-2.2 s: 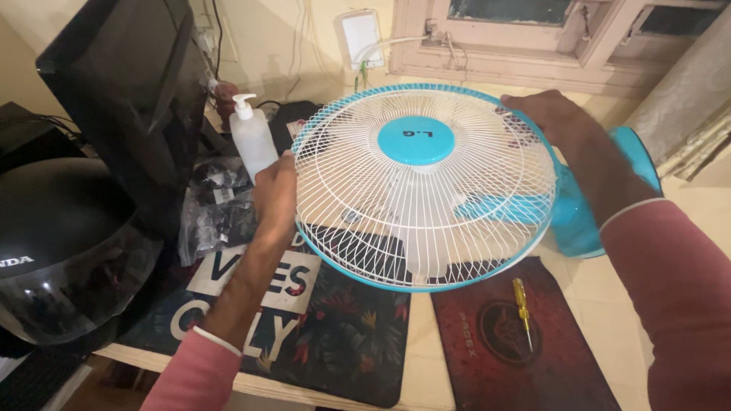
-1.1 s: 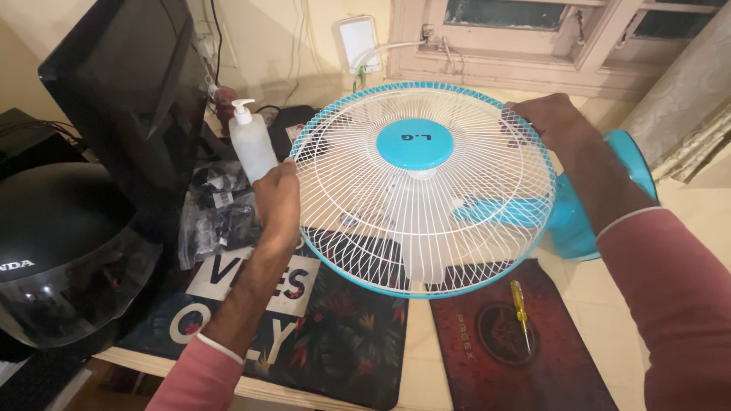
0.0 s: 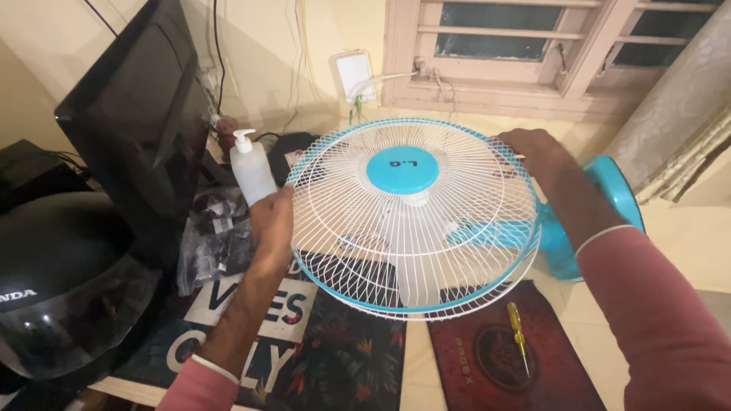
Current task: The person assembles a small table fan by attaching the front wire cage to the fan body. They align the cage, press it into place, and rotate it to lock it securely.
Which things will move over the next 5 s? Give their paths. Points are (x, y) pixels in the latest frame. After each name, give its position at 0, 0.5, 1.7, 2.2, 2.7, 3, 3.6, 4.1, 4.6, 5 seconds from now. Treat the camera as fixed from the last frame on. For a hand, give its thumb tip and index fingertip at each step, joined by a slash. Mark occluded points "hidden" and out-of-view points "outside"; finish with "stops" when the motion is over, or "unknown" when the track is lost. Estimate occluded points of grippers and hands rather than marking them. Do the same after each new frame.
left hand: (288, 187)/(300, 197) (287, 185)/(298, 200) (280, 196)/(290, 196) (280, 195)/(293, 198) (274, 198)/(293, 200) (273, 199)/(293, 197) (277, 201)/(292, 200) stops
right hand: (507, 167)/(493, 143) (505, 161)/(492, 142) (510, 141)/(495, 143) (506, 140)/(491, 143) (505, 143)/(499, 153) (514, 153)/(505, 161) (519, 154)/(510, 166) (515, 163)/(507, 163) (515, 157)/(506, 163) (511, 152)/(510, 153)

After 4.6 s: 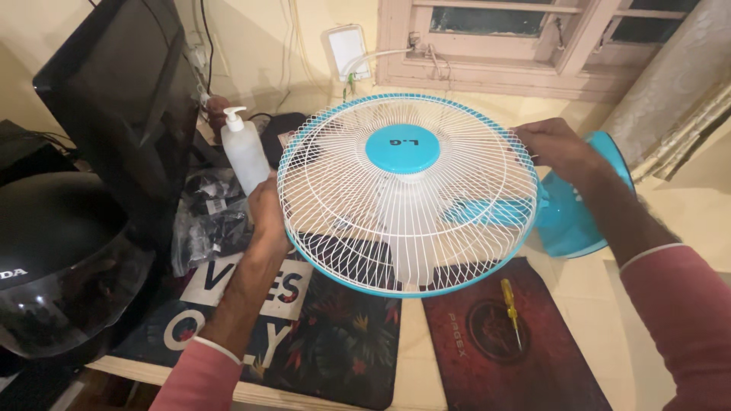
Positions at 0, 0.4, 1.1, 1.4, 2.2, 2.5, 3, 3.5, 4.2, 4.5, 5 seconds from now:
left hand: (273, 175)/(291, 175) (277, 176)/(294, 175) (283, 163)/(299, 168) (282, 164)/(294, 173) (282, 160)/(302, 163) (293, 135)/(316, 138) (317, 107)/(330, 122) (309, 121)/(332, 116) (316, 117)/(340, 115) (309, 101)/(323, 109) (316, 104)/(327, 111)
right hand: (512, 133)/(503, 139) (509, 128)/(507, 129) (497, 128)/(488, 130) (497, 127)/(486, 132) (492, 119)/(480, 130) (492, 120)/(482, 127) (487, 126)/(477, 127) (496, 115)/(486, 121) (487, 112)/(475, 112) (491, 103)/(477, 109) (441, 106)/(444, 93)

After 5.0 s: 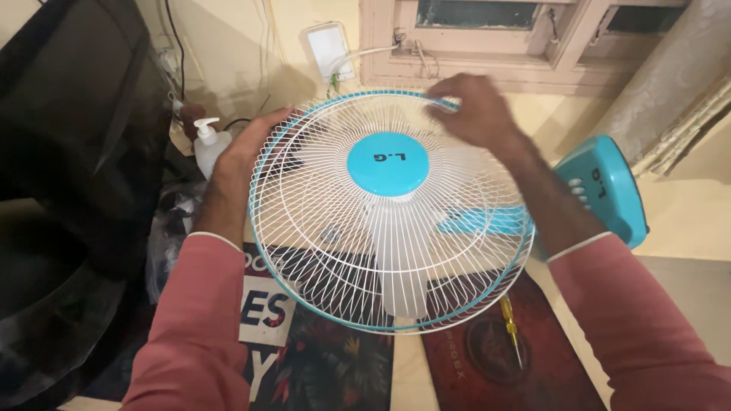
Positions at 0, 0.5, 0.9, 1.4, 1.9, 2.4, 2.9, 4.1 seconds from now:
thin blue plastic rim ring: (391, 210) (388, 188) (384, 199) (385, 198) (366, 248) (383, 231) stops
left hand: (290, 109)/(303, 115) (273, 104)/(284, 102) (247, 118)/(283, 105) (271, 117)/(281, 122) (278, 154)/(290, 150) (275, 155)/(287, 158) (258, 165)/(286, 162) (252, 166)/(277, 164)
right hand: (427, 110)/(429, 95) (329, 105)/(361, 69) (347, 85)/(383, 65) (385, 78)/(410, 82) (405, 82)/(429, 98) (448, 86)/(453, 106) (491, 121)/(475, 147) (496, 127)/(478, 146)

